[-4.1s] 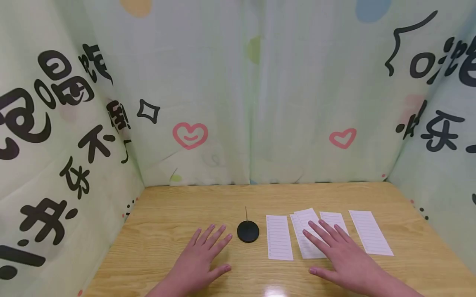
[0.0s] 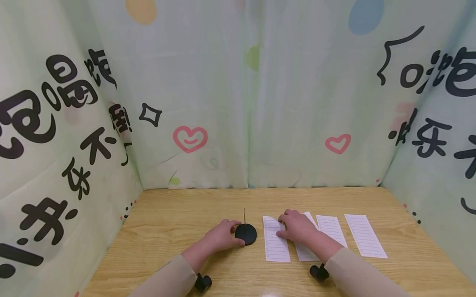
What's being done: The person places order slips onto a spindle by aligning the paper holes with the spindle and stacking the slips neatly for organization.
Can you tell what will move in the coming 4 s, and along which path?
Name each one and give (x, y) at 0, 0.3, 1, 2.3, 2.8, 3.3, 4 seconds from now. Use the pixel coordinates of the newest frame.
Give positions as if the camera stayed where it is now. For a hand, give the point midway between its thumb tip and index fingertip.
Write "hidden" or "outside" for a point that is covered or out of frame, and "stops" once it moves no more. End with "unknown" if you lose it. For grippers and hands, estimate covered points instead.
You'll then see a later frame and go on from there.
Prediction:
white lined order slip: (276, 240) (275, 239) (275, 238) (270, 232) (264, 226) (257, 227) (256, 227)
left hand: (249, 231) (249, 231) (249, 231) (247, 227) (245, 214) (251, 205) (252, 207)
right hand: (284, 227) (283, 226) (283, 216) (280, 209) (274, 204) (268, 204) (268, 204)

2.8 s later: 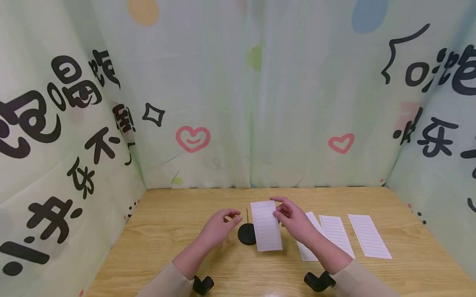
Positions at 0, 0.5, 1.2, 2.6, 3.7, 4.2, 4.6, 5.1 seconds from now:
white lined order slip: (266, 226) (260, 227) (259, 227) (258, 235) (259, 251) stops
left hand: (248, 213) (254, 205) (255, 206) (251, 212) (252, 228) stops
right hand: (277, 204) (271, 204) (271, 204) (268, 210) (267, 227) (269, 228) (279, 226) (302, 221)

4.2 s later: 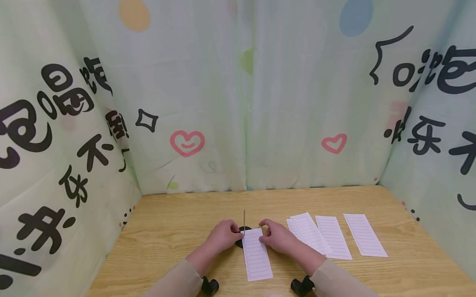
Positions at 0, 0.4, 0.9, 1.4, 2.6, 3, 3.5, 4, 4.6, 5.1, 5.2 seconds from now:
white lined order slip: (257, 254) (252, 262) stops
white lined order slip: (310, 233) (310, 233) (310, 233) (310, 233) (306, 232) (310, 232) (309, 229) (300, 229) (280, 232) (273, 235) (271, 235)
right hand: (265, 230) (276, 228) (298, 222) (310, 218) (312, 217) (317, 212) (316, 207) (308, 206) (291, 203) (285, 204) (284, 204)

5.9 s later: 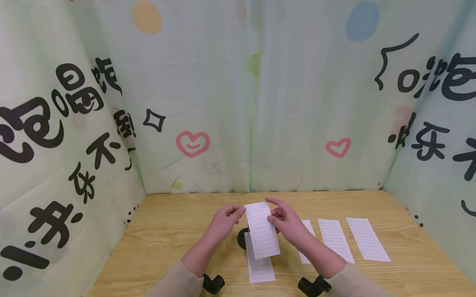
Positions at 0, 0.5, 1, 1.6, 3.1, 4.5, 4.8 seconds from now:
white lined order slip: (262, 230) (261, 231) (259, 232) (260, 236) (261, 257) stops
left hand: (252, 207) (256, 210) (256, 210) (254, 212) (253, 235) stops
right hand: (272, 206) (271, 208) (270, 209) (270, 212) (269, 236) (305, 224) (312, 225)

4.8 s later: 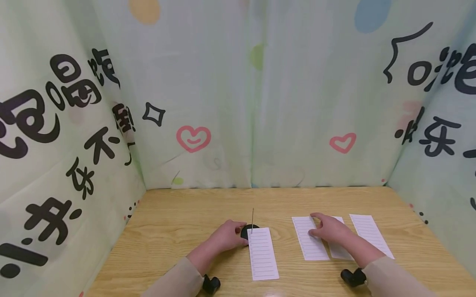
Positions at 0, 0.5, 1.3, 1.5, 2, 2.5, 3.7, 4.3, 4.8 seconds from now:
white lined order slip: (309, 240) (309, 240) (310, 237) (308, 238) (306, 235) (307, 234) (281, 230) (263, 233) (261, 234)
left hand: (254, 231) (254, 231) (254, 231) (254, 231) (254, 231) (255, 232) (253, 223) (255, 206) (260, 207)
right hand: (315, 222) (315, 223) (313, 225) (313, 224) (312, 216) (312, 213) (290, 206) (279, 206) (275, 206)

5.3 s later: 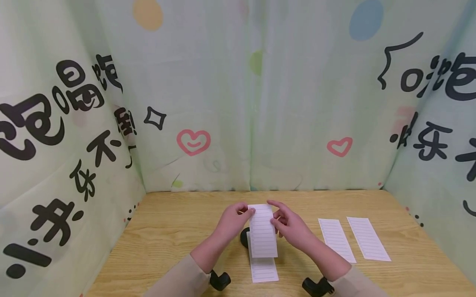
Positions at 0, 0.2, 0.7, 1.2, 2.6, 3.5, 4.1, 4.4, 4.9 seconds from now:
white lined order slip: (263, 231) (262, 232) (262, 233) (262, 234) (262, 256) stops
left hand: (260, 210) (260, 210) (260, 211) (258, 209) (255, 232) stops
right hand: (274, 209) (274, 210) (274, 211) (273, 211) (270, 233) (284, 232) (326, 225) (338, 223) (339, 227)

